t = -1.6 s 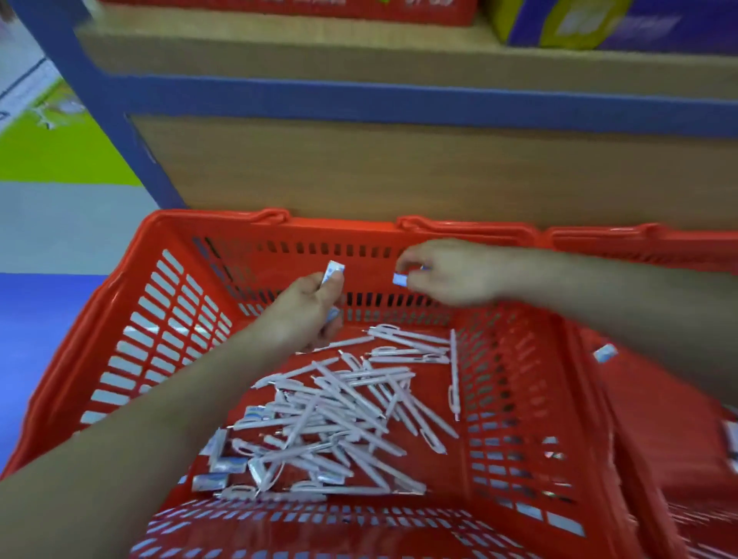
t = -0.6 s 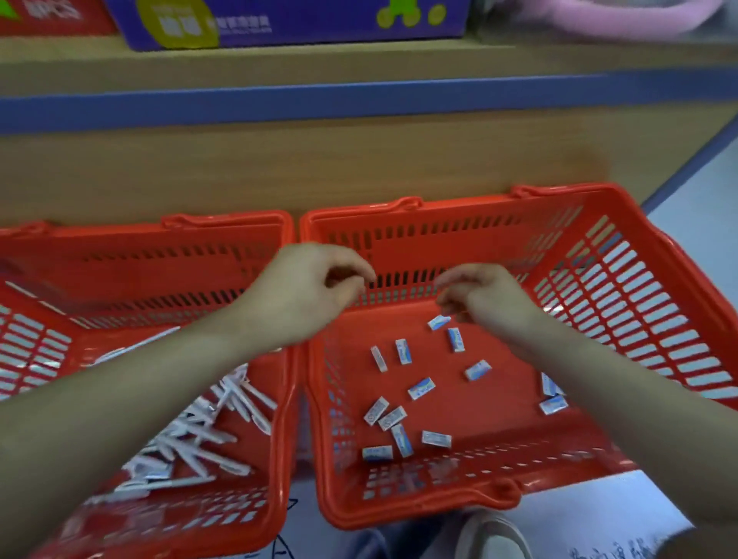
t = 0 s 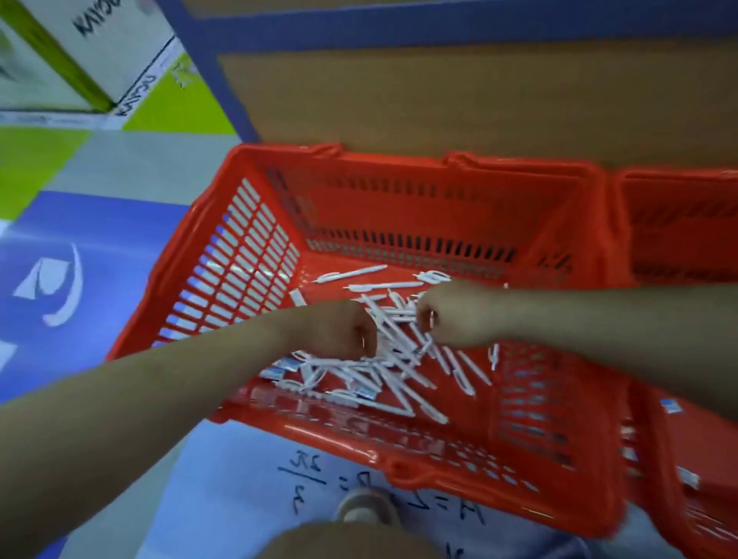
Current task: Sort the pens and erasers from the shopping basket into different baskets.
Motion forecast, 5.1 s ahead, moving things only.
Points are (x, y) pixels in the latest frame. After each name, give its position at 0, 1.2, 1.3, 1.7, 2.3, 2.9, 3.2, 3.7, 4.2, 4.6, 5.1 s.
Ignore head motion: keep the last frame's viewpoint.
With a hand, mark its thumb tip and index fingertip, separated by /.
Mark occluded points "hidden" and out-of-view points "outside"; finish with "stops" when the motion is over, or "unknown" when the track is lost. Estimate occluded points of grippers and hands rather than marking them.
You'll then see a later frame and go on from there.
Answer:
white and blue Pilot eraser: hidden hidden hidden hidden (359, 253) (716, 260) outside hidden hidden hidden hidden
white and blue Pilot eraser: hidden hidden hidden hidden (381, 246) outside outside outside stops
left hand: (357, 348)/(371, 355) (292, 337)/(302, 326) (303, 309)/(304, 308) (297, 275)/(306, 276) (389, 270)/(370, 269) outside/(734, 273) outside (380, 264)/(398, 267) (311, 282)/(322, 267) (324, 311)/(326, 277) (348, 288)/(347, 247)
right hand: (432, 334)/(420, 339) (389, 339)/(378, 331) (384, 329)/(375, 326) (395, 315)/(383, 308) (370, 253)/(374, 254) outside outside (528, 253)/(506, 245) (405, 302)/(396, 274) (423, 307)/(411, 279) (346, 280)/(338, 287)

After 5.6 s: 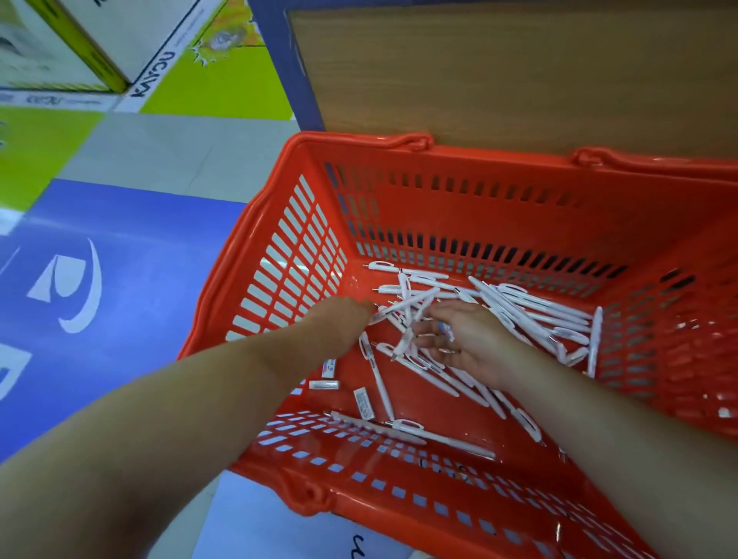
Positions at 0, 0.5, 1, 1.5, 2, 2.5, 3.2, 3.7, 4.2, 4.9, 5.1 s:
white and blue Pilot eraser: (394, 311) (465, 276) outside outside outside outside outside outside outside hidden hidden
white and blue Pilot eraser: (445, 332) (498, 304) outside outside hidden hidden hidden hidden hidden hidden hidden
white and blue Pilot eraser: (323, 385) (323, 385) (323, 385) (323, 385) (323, 385) hidden hidden (557, 262) outside hidden hidden
white and blue Pilot eraser: (363, 403) (363, 403) (363, 403) (363, 403) (363, 403) hidden hidden (611, 287) outside hidden hidden
left hand: (347, 324)/(363, 306) (479, 284)/(466, 280) outside (647, 289)/(714, 307) (335, 352)/(351, 342) (336, 381)/(358, 353) (418, 361)/(421, 321) (535, 245)/(542, 272) outside outside outside
right hand: (426, 313)/(420, 313) (463, 275)/(445, 282) outside outside (398, 375)/(379, 367) (380, 403)/(363, 399) (489, 324)/(490, 332) (566, 255)/(564, 274) outside outside outside

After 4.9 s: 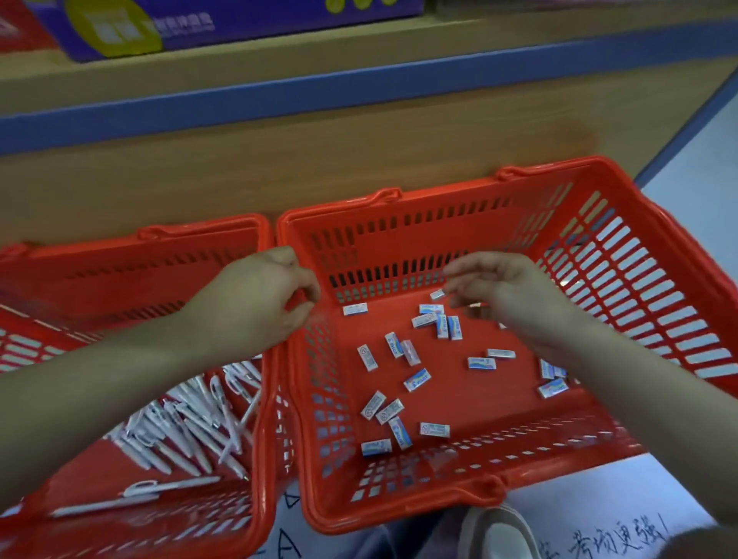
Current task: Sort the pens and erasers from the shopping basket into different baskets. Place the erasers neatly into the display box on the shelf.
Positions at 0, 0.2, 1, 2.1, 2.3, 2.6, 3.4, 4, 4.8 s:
white and blue Pilot eraser: hidden hidden hidden (415, 239) (411, 228) (401, 181) hidden hidden hidden
white and blue Pilot eraser: hidden hidden hidden (416, 265) (413, 251) (388, 223) hidden hidden hidden
white and blue Pilot eraser: hidden hidden hidden (440, 240) (444, 232) (492, 239) hidden hidden hidden
left hand: (310, 307)/(319, 300) (310, 295)/(314, 291) (422, 358)/(430, 339) (415, 237)/(432, 221) (420, 200)/(428, 221) (402, 158)/(429, 171) unknown
right hand: (457, 288)/(443, 276) (413, 265)/(393, 262) (436, 327)/(420, 301) (427, 226)/(413, 239) (419, 225)/(423, 225) (461, 213)/(468, 181) unknown

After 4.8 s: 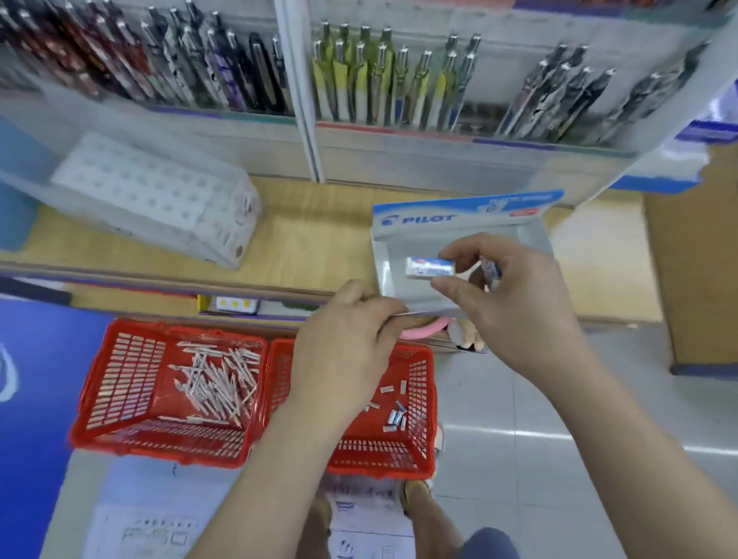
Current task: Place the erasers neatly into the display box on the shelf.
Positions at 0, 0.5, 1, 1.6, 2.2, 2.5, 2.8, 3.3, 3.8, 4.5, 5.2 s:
white and blue Pilot eraser: (429, 267) (393, 235) (393, 231) (392, 219) stops
white and blue Pilot eraser: hidden hidden (352, 234) (331, 247) (356, 241) (398, 238) (400, 238) (423, 264) (393, 247) (393, 236) (392, 236)
white and blue Pilot eraser: (490, 273) hidden hidden (463, 245) (461, 243) (459, 242) (465, 243) (458, 239) (462, 231) (467, 223) (700, 409)
left hand: (409, 314)/(410, 306) (381, 240)/(381, 220) (387, 231)/(372, 210) (349, 253)/(356, 203) (377, 246)/(374, 220) (412, 258)/(407, 203) (406, 256)/(398, 233) (430, 275)/(434, 228) (396, 248)/(392, 223) (393, 238)/(387, 206) unknown
right hand: (433, 278)/(438, 258) (400, 237)/(400, 217) (398, 232)/(408, 231) (416, 247)/(418, 245) (423, 221)/(421, 232) (414, 239)/(407, 237) (412, 248)/(412, 224) (423, 248)/(425, 226) (392, 253)/(393, 236) (442, 219)/(426, 200) unknown

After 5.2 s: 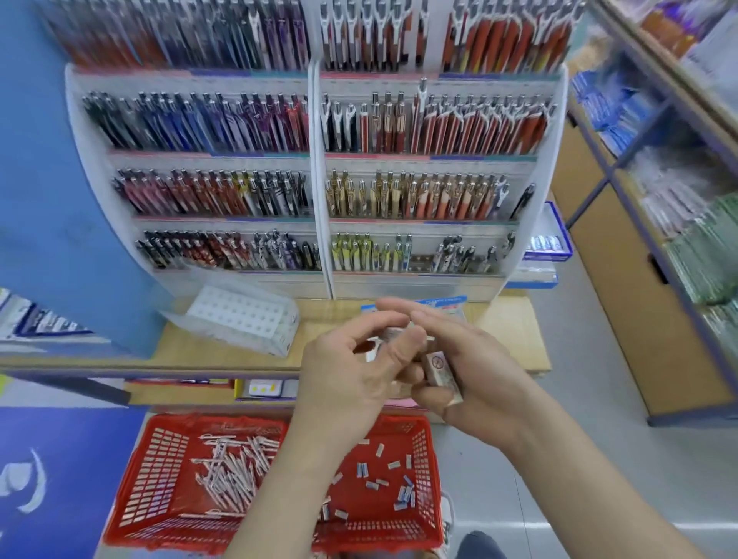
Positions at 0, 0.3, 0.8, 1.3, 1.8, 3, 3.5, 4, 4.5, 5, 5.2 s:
white and blue Pilot eraser: (442, 375) (427, 405) (427, 358) (406, 320) (396, 337) hidden (379, 340) stops
white and blue Pilot eraser: hidden (383, 338) (367, 302) (375, 345) (342, 346) (370, 329) (383, 350) stops
left hand: (429, 330)/(418, 317) (383, 307)/(391, 326) (354, 286)/(385, 271) (409, 330)/(405, 309) (355, 341)/(360, 324) (363, 320)/(367, 315) (373, 341)/(374, 333) (381, 341)/(371, 317) (349, 336)/(356, 329) (297, 468)/(310, 461) (315, 490)/(325, 486)
right hand: (405, 314)/(375, 306) (392, 328)/(357, 327) (425, 348)/(396, 287) (421, 311)/(413, 287) (400, 341)/(396, 327) (373, 335)/(374, 316) (386, 356)/(381, 342) (383, 340)/(379, 332) (399, 327)/(389, 316) (380, 461)/(370, 456) (387, 481)/(379, 472)

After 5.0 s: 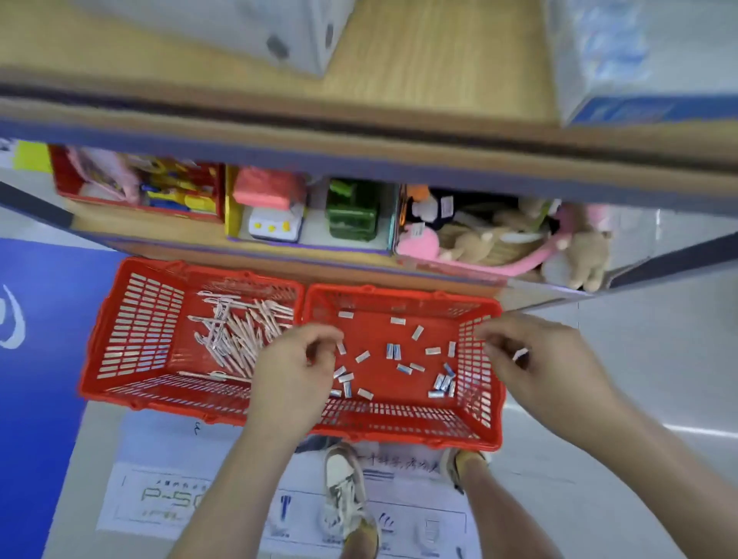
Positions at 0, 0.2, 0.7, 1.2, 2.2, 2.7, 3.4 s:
white and blue Pilot eraser: hidden hidden hidden (390, 356) (492, 378) outside (668, 62)
white and blue Pilot eraser: (432, 350) (432, 350) (429, 352) (418, 357) (556, 310) hidden outside
white and blue Pilot eraser: (390, 352) (390, 352) hidden hidden (407, 461) outside (537, 72)
left hand: (324, 345)/(350, 338) (344, 373)/(358, 370) (384, 364)/(406, 350) (391, 353)/(396, 348) (489, 371)/(489, 355) outside (650, 22)/(667, 7)
right hand: (485, 353)/(467, 342) (450, 374)/(439, 361) (434, 368)/(424, 342) (419, 353)/(413, 352) (533, 333)/(467, 391) unknown

